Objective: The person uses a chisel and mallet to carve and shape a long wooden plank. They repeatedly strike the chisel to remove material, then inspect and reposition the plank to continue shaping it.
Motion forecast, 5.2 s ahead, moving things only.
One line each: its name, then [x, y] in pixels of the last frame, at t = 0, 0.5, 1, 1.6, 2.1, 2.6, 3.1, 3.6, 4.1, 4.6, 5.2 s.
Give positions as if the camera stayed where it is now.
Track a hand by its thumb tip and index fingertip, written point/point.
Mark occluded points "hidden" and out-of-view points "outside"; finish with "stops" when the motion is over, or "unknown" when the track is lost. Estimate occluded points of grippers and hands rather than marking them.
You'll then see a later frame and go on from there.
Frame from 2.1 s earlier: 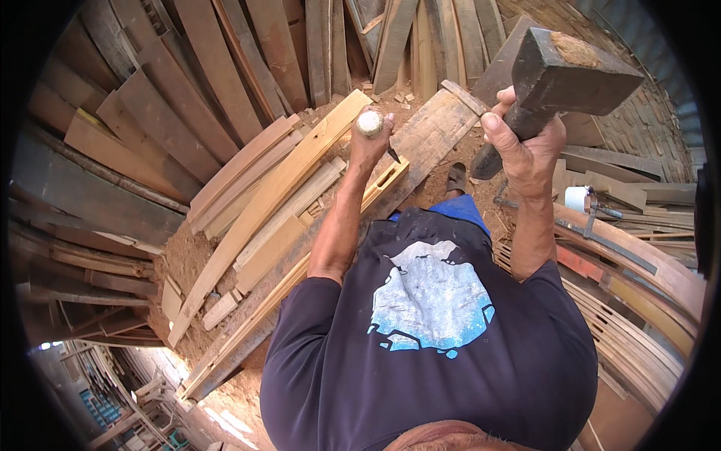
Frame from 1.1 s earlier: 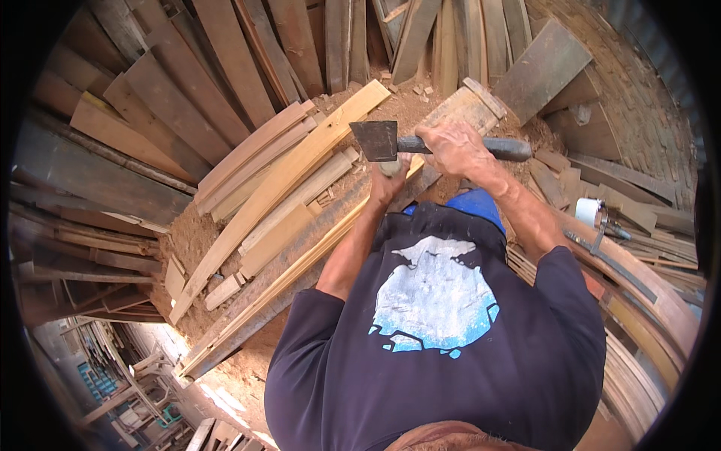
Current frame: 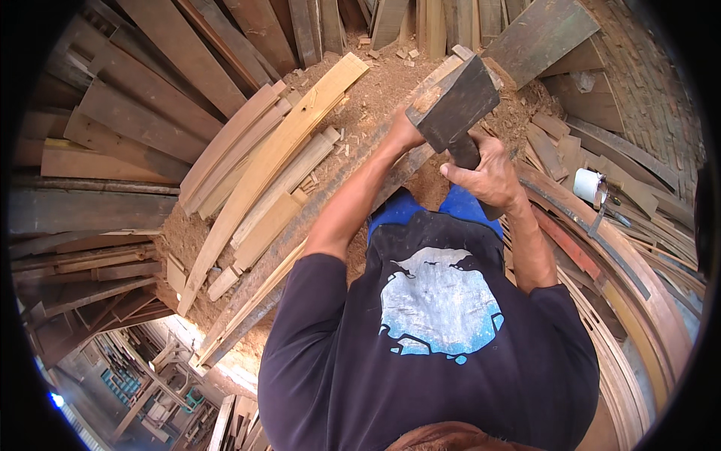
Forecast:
dark-handled steel chisel: hidden [382, 117] [363, 129] [370, 130] [385, 123] [380, 143] [378, 149] [380, 152] [380, 154] [384, 157] [348, 200]
hatchet-shaped iron mallet: [460, 130] [477, 135] [474, 122] [486, 124] [445, 99] [454, 106] [447, 107] [434, 123] [432, 132] [453, 147] [475, 166]
left hand: [444, 119]/[443, 102] [395, 117]/[383, 108] [388, 119]/[379, 122] [392, 127]/[385, 126] [403, 122]/[398, 123] [401, 143]/[394, 143] [399, 145]/[392, 146] [402, 148]/[394, 146] [402, 152]/[396, 148] [403, 155]/[396, 153] [356, 192]/[348, 194]
right hand: [444, 172]/[450, 156] [451, 168]/[458, 151] [443, 158]/[455, 151] [450, 158]/[465, 153] [445, 123]/[452, 101] [449, 127]/[459, 115] [444, 132]/[453, 110] [435, 149]/[442, 125] [434, 156]/[443, 138] [433, 169]/[440, 157] [452, 187]/[461, 182]

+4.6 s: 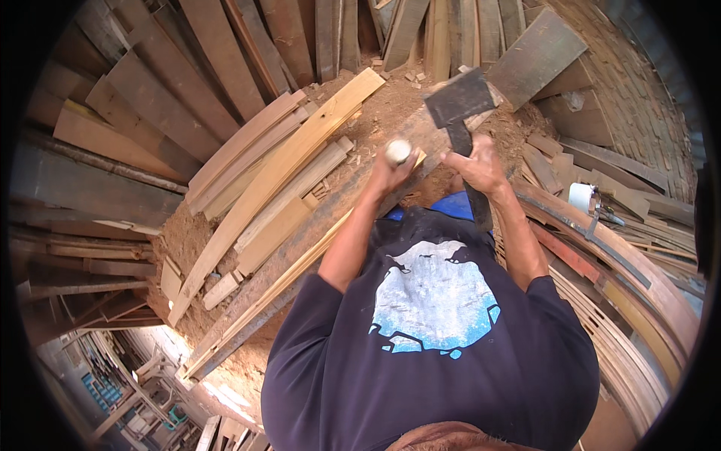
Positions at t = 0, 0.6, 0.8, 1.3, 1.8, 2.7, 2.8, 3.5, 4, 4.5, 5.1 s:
dark-handled steel chisel: [398, 152] [365, 190] [384, 170] [396, 126] [399, 141] [420, 91] [423, 97] [423, 148] [421, 127] [414, 123] [414, 123]
hatchet-shaped iron mallet: [462, 135] [481, 153] [485, 152] [508, 124] [500, 116] [486, 124] [478, 120] [453, 118] stops
long grooved yellow plank: [313, 253] [313, 253] [313, 253] [313, 253] [313, 253] [313, 253] [313, 253] [313, 253] [313, 253] [266, 302] [327, 283]
left hand: [414, 154]/[407, 153] [369, 188]/[362, 190] [404, 163]/[394, 161] [418, 118]/[403, 117] [417, 136]/[406, 136] [439, 101]/[432, 95] [438, 103]/[430, 95] [473, 176]/[470, 149] [390, 265]/[379, 257] [399, 247]/[388, 243] [378, 252]/[369, 239]
right hand: [444, 156]/[449, 148] [462, 174]/[469, 170] [464, 173]/[471, 168] [480, 154]/[485, 142] [468, 143]/[477, 132] [476, 139]/[481, 139] [469, 131]/[475, 134] [433, 146]/[422, 151] [421, 131]/[422, 121] [415, 175]/[407, 161] [419, 213]/[430, 206]

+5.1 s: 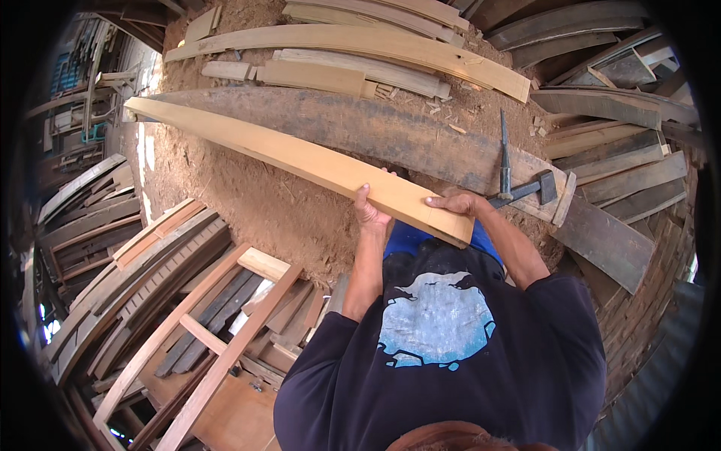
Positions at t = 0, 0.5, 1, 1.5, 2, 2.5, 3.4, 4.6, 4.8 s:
hatchet-shaped iron mallet: [527, 189] [523, 195] [527, 210] [464, 244] [462, 237] [545, 192] stops
long grooved yellow plank: [310, 161] [302, 168] [302, 164] [306, 162] [305, 160] [314, 164] [305, 158] [319, 145] [318, 138]
left hand: [368, 186]/[374, 168] [375, 188]/[376, 185] [376, 177]/[376, 177] [377, 180]/[377, 179] [379, 178]/[380, 177] [370, 187]/[376, 178] [354, 205]/[367, 195] [387, 164]/[394, 156] [387, 162]/[393, 153]
right hand: [426, 201]/[436, 206] [520, 184]/[535, 195] [511, 223]/[521, 214] [459, 248]/[464, 240] [462, 251]/[469, 240] [532, 197]/[534, 202] [431, 244]/[427, 227] [513, 176]/[518, 166] [512, 188]/[516, 178]

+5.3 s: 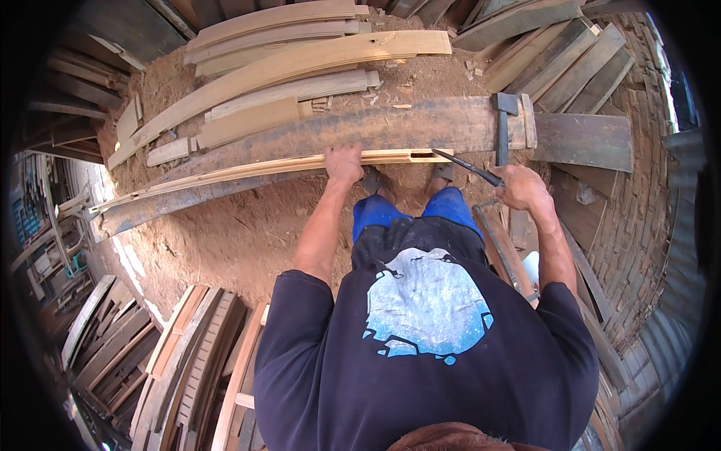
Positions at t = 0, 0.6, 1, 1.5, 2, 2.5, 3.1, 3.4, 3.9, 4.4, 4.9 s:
dark-handled steel chisel: [475, 170] [448, 164] [460, 158] [456, 160] [458, 158] [460, 156] [476, 152] [466, 163] [456, 157] [475, 133] [360, 101]
long grooved yellow plank: [276, 167] [273, 168] [273, 167] [272, 168] [273, 167] [276, 165] [277, 167] [275, 167] [275, 167] [275, 168] [259, 170]
right hand: [502, 191]/[500, 180] [468, 174]/[462, 165] [487, 165]/[474, 151] [480, 166]/[482, 160] [477, 168]/[484, 159] [487, 160]/[486, 158] [513, 163]/[510, 159] [505, 170]/[502, 167] [481, 162]/[479, 157] [500, 165]/[504, 153] [386, 106]/[382, 95]

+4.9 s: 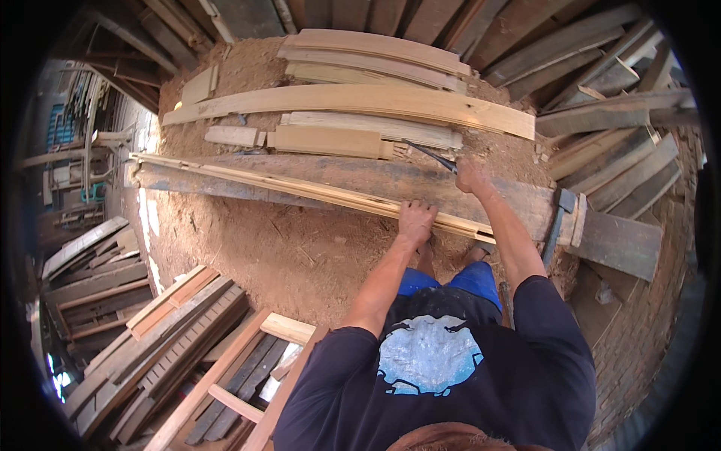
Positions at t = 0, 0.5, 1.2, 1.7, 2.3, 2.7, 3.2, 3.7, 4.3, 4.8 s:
dark-handled steel chisel: [439, 159] [412, 127] [412, 127] [412, 127] [412, 127] [412, 127] [412, 127] [412, 127] hidden hidden
long grooved yellow plank: [327, 193] [289, 199] [325, 201] [309, 208] [309, 207] [281, 215] [209, 210] [236, 139] [188, 126] [188, 126]
long pale plank with knots: [355, 98] [355, 98] [355, 98] [355, 98] [355, 98] [355, 98] [355, 98] [355, 98] [355, 98] [344, 127]
left hand: [427, 219]/[432, 214] [434, 216]/[435, 212] [402, 226]/[417, 210] [414, 212]/[421, 205] [411, 223]/[417, 211] [418, 230]/[423, 215] [291, 254]/[295, 251] [308, 263]/[309, 263] [322, 216]/[325, 216] [325, 233]/[325, 235]
right hand: [464, 174]/[462, 161] [491, 248]/[495, 222] [480, 239]/[482, 247] [502, 233]/[495, 240] [515, 199]/[509, 203] [407, 204]/[413, 204] [420, 175]/[442, 166] [430, 150]/[452, 150] [426, 105]/[437, 90] [438, 125]/[447, 108]

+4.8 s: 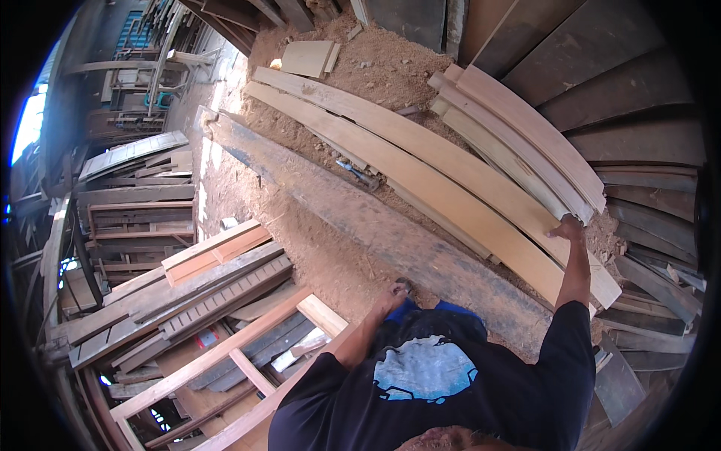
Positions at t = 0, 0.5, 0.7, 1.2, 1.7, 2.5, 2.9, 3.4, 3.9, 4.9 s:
long pale plank with knots: [456, 163] [473, 166] [455, 182] [457, 219] [446, 214] [367, 172] [349, 192] [334, 200] [338, 199] [353, 193]
left hand: [407, 290]/[404, 287] [412, 231]/[414, 235] [390, 176]/[404, 176] [377, 155]/[389, 156] [375, 156]/[387, 156] [376, 193]/[379, 188] [358, 210]/[358, 210] [320, 220]/[341, 215] [343, 216]/[345, 211] [344, 216]/[348, 209]
right hand: [551, 238]/[565, 221] [569, 243]/[586, 231] [556, 273]/[579, 263] [505, 280]/[525, 279] [470, 284]/[510, 266] [484, 301]/[493, 283] [478, 305]/[487, 275] [470, 311]/[469, 285] [457, 279]/[468, 284] [463, 273]/[464, 283]

